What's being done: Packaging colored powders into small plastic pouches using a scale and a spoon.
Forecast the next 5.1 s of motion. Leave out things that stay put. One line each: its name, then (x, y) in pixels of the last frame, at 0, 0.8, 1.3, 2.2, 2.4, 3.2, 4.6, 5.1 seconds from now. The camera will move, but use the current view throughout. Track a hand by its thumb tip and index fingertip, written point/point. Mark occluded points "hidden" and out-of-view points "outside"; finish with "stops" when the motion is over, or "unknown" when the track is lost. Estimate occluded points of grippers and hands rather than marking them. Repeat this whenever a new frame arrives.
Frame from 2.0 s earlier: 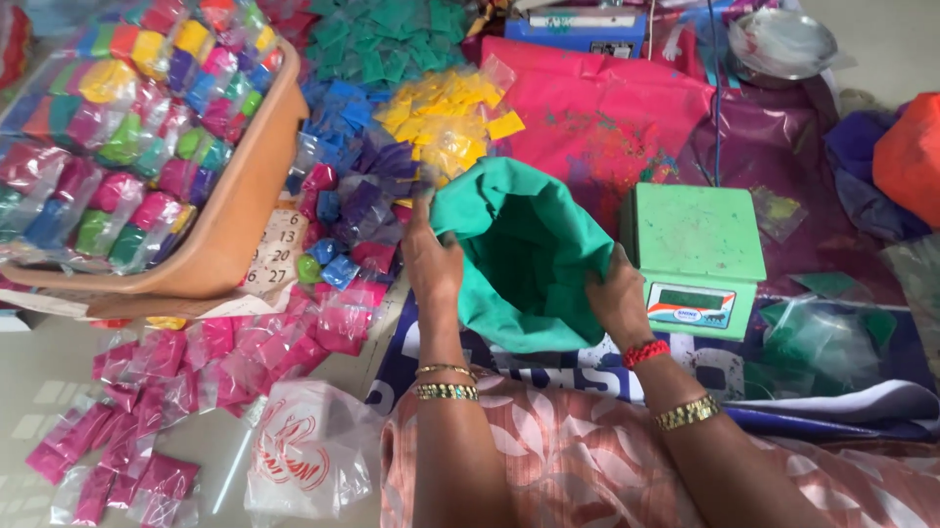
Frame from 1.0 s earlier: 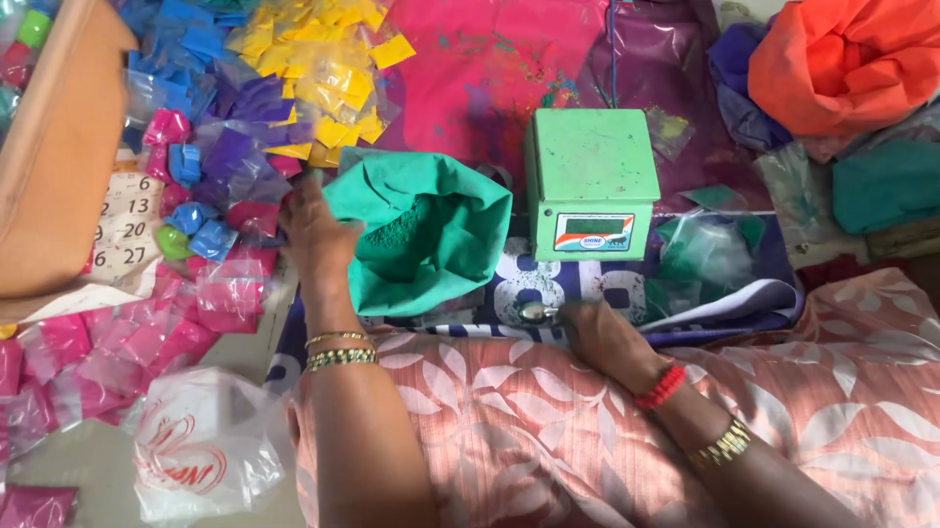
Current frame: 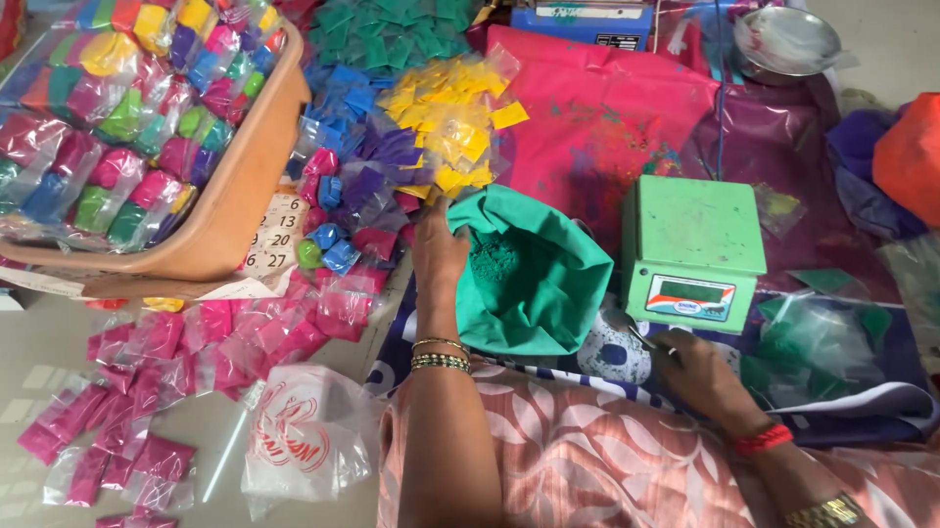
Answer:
left hand: (464, 224)/(444, 194) (468, 215)/(452, 190) (445, 215)/(429, 189) (450, 236)/(431, 206) (455, 246)/(433, 217) (436, 292)/(414, 275) (420, 439)/(424, 411) (611, 387)/(610, 358)
right hand: (660, 355)/(654, 337) (547, 275)/(529, 256) (523, 262)/(506, 241) (558, 266)/(537, 246) (555, 256)/(539, 232) (589, 352)/(582, 340) (583, 385)/(570, 372) (576, 396)/(558, 379)

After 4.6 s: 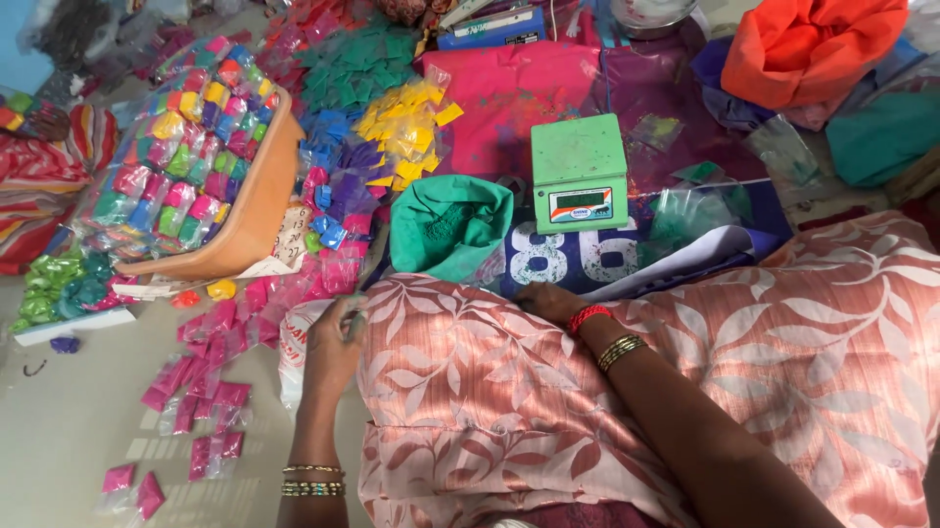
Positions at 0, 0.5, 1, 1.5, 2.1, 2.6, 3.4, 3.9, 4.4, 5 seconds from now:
white plastic bag with red print: (305, 349) (305, 349) (312, 344) (318, 339) (313, 342) (323, 353) stops
left hand: (361, 316)/(362, 299) (488, 265)/(485, 246) (311, 247)/(313, 232) (284, 316)/(273, 306) (341, 318)/(342, 323) (319, 320)/(318, 325) (315, 329)/(312, 333) (322, 330)/(312, 333) (327, 329)/(319, 331) (321, 302)/(321, 301)
right hand: (521, 306)/(515, 301) (519, 317)/(508, 310) (516, 306)/(506, 293) (533, 304)/(525, 296) (535, 306)/(528, 299) stops

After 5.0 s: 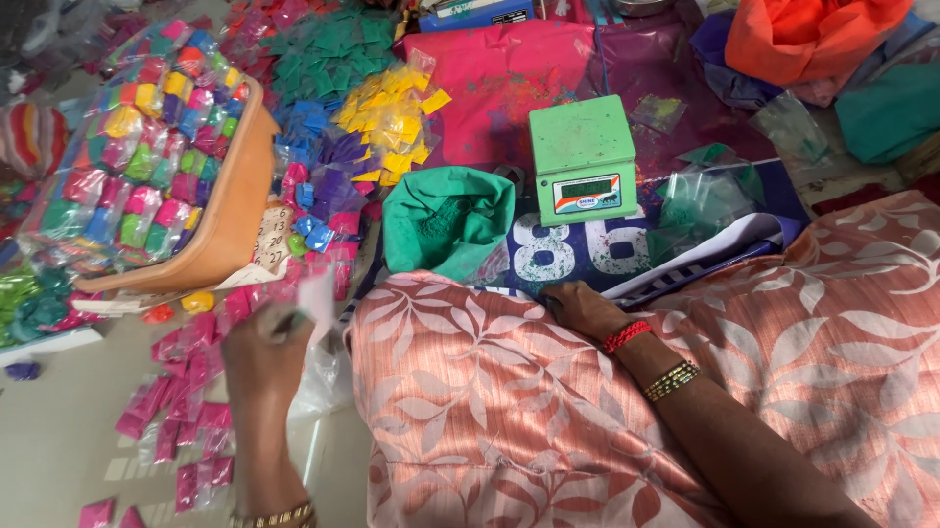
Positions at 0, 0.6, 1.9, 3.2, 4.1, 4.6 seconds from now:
small stack of empty clear pouches: (314, 299) (511, 262) hidden hidden hidden hidden
small clear plastic pouch: hidden hidden (548, 250) (565, 262) (563, 273) (545, 243)
left hand: (307, 318)/(306, 317) (503, 256)/(492, 249) (544, 238)/(540, 243) (568, 267)/(548, 259) (556, 266)/(562, 259) (558, 286)/(540, 216)
right hand: (548, 303)/(540, 297) (548, 304)/(538, 292) (569, 260)/(567, 245) (582, 269)/(581, 257) (572, 280)/(566, 270) (550, 236)/(549, 226)

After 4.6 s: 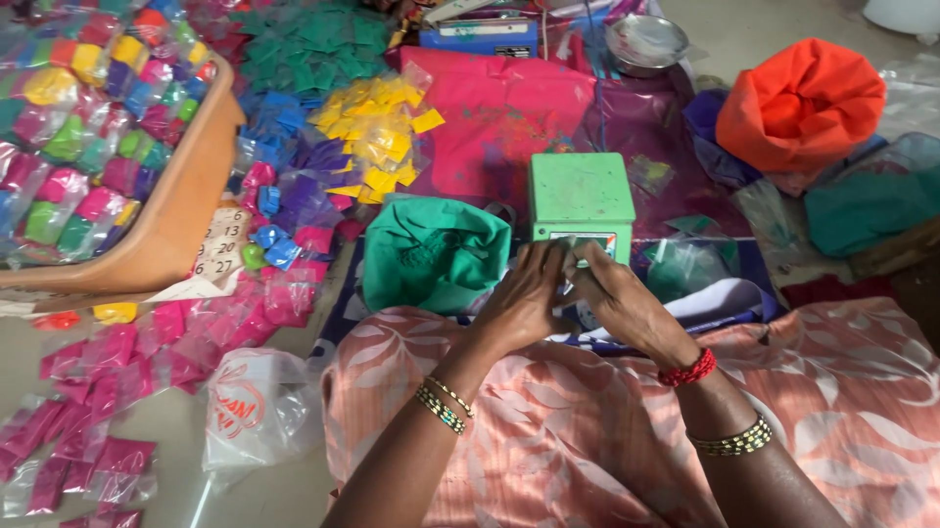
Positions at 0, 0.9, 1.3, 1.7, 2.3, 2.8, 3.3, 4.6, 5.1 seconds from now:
small metal spoon: hidden hidden hidden (474, 250) (472, 273) (461, 258) (456, 253) (470, 257) hidden
small clear plastic pouch: (567, 279) (406, 270) (425, 262) (417, 259) (418, 278) (417, 280) (419, 276) (378, 257) (461, 247)
left hand: (570, 324)/(566, 250) (428, 290)/(405, 264) (438, 281)/(427, 261) (432, 279)/(412, 253) (431, 299)/(411, 269) (430, 302)/(408, 265) (433, 299)/(404, 255) (399, 274)/(389, 243) (482, 278)/(466, 230)
right hand: (576, 273)/(574, 261) (475, 265)/(475, 258) (483, 251)/(479, 242) (488, 254)/(478, 242) (480, 270)/(471, 265) (490, 258)/(479, 254) (488, 248)/(479, 247) (502, 254)/(487, 246) (475, 250)/(478, 228)

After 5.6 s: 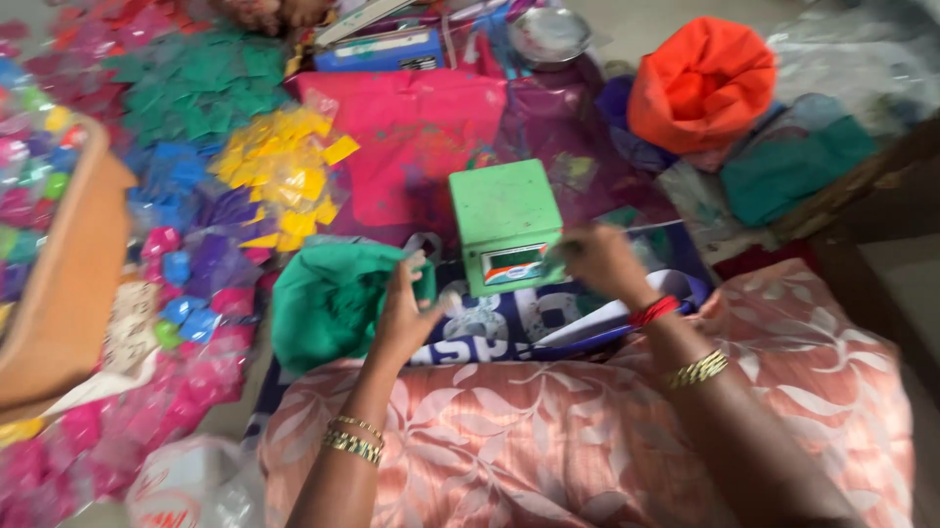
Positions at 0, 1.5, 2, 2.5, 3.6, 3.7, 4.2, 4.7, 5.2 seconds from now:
small clear plastic pouch: hidden (475, 302) (473, 292) (483, 289) (473, 293) (475, 294) (478, 292) (472, 279) (481, 282)
left hand: (455, 298)/(422, 253) (474, 309)/(456, 303) (462, 288)/(466, 298) (503, 306)/(470, 275) (475, 288)/(454, 301) (476, 288)/(455, 302) (470, 277)/(455, 297) (478, 282)/(477, 286) (480, 315)/(475, 247)
right hand: (566, 259)/(558, 247) (500, 297)/(497, 293) (499, 293)/(498, 283) (492, 289)/(506, 284) (499, 291)/(498, 280) (501, 286)/(501, 278) (501, 286)/(503, 277) (495, 289)/(485, 270) (486, 282)/(476, 281)

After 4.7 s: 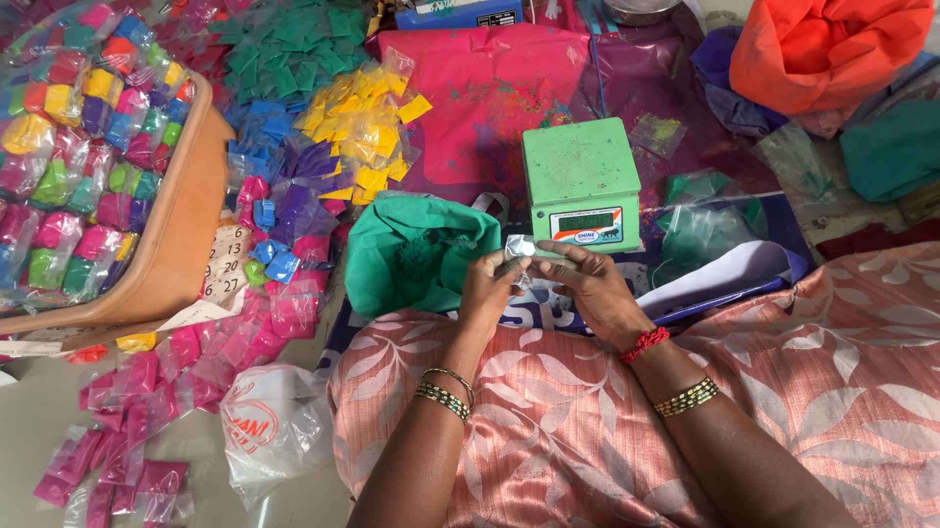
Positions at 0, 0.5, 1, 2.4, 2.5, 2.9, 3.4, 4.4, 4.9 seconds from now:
small metal spoon: hidden hidden hidden (421, 256) (427, 262) (434, 271) (436, 225) (393, 197) hidden
small clear plastic pouch: (524, 255) (533, 258) (423, 255) (343, 263) (344, 265) (351, 267) (374, 260) (379, 251) (390, 254)
left hand: (530, 259)/(529, 264) (530, 292)/(529, 222) (444, 277)/(423, 243) (371, 266)/(363, 255) (372, 266)/(359, 253) (378, 272)/(366, 256) (401, 280)/(358, 243) (410, 267)/(381, 236) (423, 268)/(384, 235)
right hand: (547, 266)/(538, 248) (538, 258)/(528, 257) (415, 274)/(415, 268) (446, 255)/(425, 248) (449, 262)/(427, 257) (449, 268)/(438, 268) (470, 218)/(458, 216) (448, 211)/(419, 200) (444, 238)/(443, 225)

